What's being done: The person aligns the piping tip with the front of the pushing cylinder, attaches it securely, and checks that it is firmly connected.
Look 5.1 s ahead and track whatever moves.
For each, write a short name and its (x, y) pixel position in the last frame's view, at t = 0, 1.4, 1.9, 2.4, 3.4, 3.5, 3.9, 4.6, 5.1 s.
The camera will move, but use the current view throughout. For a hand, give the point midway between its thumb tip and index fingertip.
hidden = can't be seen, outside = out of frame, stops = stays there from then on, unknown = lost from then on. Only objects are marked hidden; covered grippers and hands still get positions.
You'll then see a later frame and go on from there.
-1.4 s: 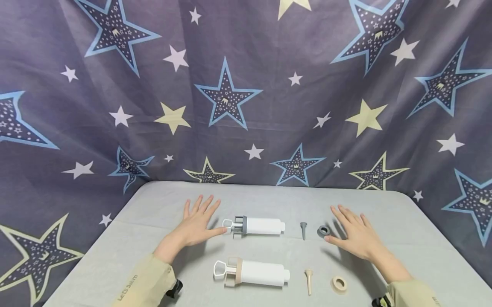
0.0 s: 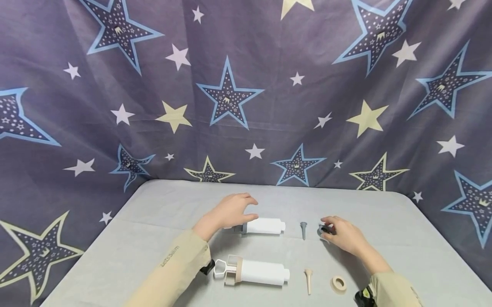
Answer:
gray piping tip: (304, 230) (304, 230) (304, 233) (304, 233) (298, 217) (297, 215) stops
gray coupler ring: (324, 231) (323, 231) (322, 230) (319, 227) (316, 220) (314, 220) (310, 217) (303, 216) (301, 214)
left hand: (254, 209) (301, 225) (300, 225) (299, 223) (291, 210) (290, 209) (287, 206) (287, 210) (288, 212)
right hand: (316, 226) (315, 230) (314, 228) (313, 224) (310, 218) (309, 217) (305, 217) (298, 215) (296, 213)

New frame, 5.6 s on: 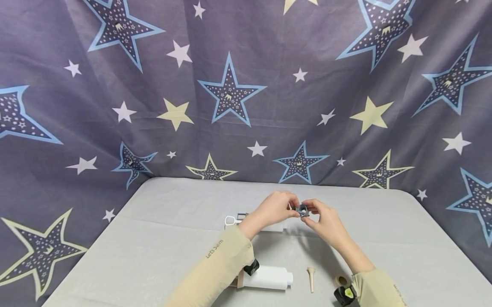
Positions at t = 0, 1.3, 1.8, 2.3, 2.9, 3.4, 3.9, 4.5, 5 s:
white piping cylinder with gray collar: (269, 229) (269, 229) (269, 229) (269, 229) (262, 223) (262, 222) (263, 218) (263, 211) (263, 213)
left hand: (293, 211) (296, 209) (282, 212) (269, 218) (265, 221) (264, 220) (265, 216) (263, 210) (265, 210)
right hand: (297, 210) (297, 209) (299, 210) (296, 213) (294, 214) (293, 214) (291, 215) (289, 213) (286, 211)

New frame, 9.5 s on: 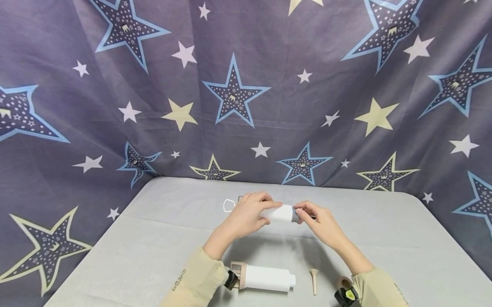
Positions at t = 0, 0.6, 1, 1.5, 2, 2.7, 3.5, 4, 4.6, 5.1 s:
right hand: (290, 209) (286, 211) (287, 213) (287, 211) (288, 210) (291, 208) (289, 214) (289, 213) (292, 216) (297, 220)

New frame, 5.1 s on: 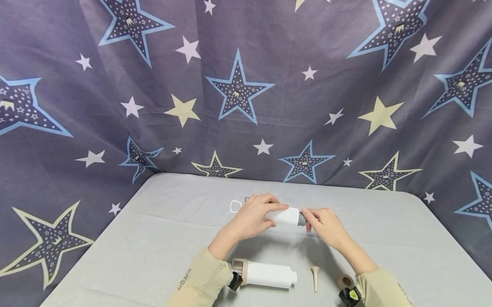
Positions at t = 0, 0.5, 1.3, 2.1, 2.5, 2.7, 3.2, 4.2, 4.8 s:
gray piping tip: (313, 216) (312, 215) (312, 216) (313, 217) (311, 217) (310, 217) (307, 217) (300, 222) (299, 224)
gray coupler ring: (301, 218) (300, 214) (301, 213) (301, 215) (300, 214) (299, 214) (297, 216) (293, 222) (292, 223)
right hand: (300, 218) (295, 211) (294, 214) (294, 214) (292, 213) (291, 213) (289, 214) (287, 220) (287, 221)

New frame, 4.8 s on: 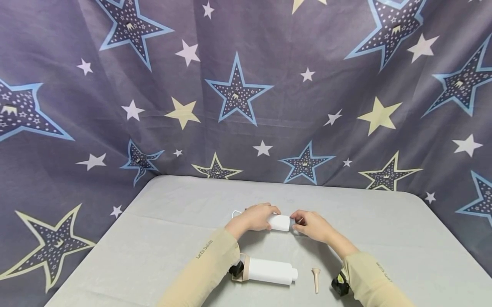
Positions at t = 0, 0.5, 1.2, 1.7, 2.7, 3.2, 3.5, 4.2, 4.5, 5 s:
beige piping tip: (316, 279) (316, 279) (316, 279) (316, 279) (316, 279) (316, 280) (317, 283) (319, 277) (318, 270) (310, 253)
beige coupler ring: (347, 282) (347, 282) (347, 282) (347, 282) (348, 284) (345, 282) (344, 282) (341, 272) (340, 266) (333, 253)
left hand: (271, 221) (277, 218) (302, 234) (312, 254) (312, 271) (311, 272) (310, 273) (309, 271) (309, 261) (300, 246)
right hand: (287, 221) (296, 219) (316, 224) (326, 245) (331, 275) (334, 279) (334, 276) (331, 268) (332, 262) (324, 250)

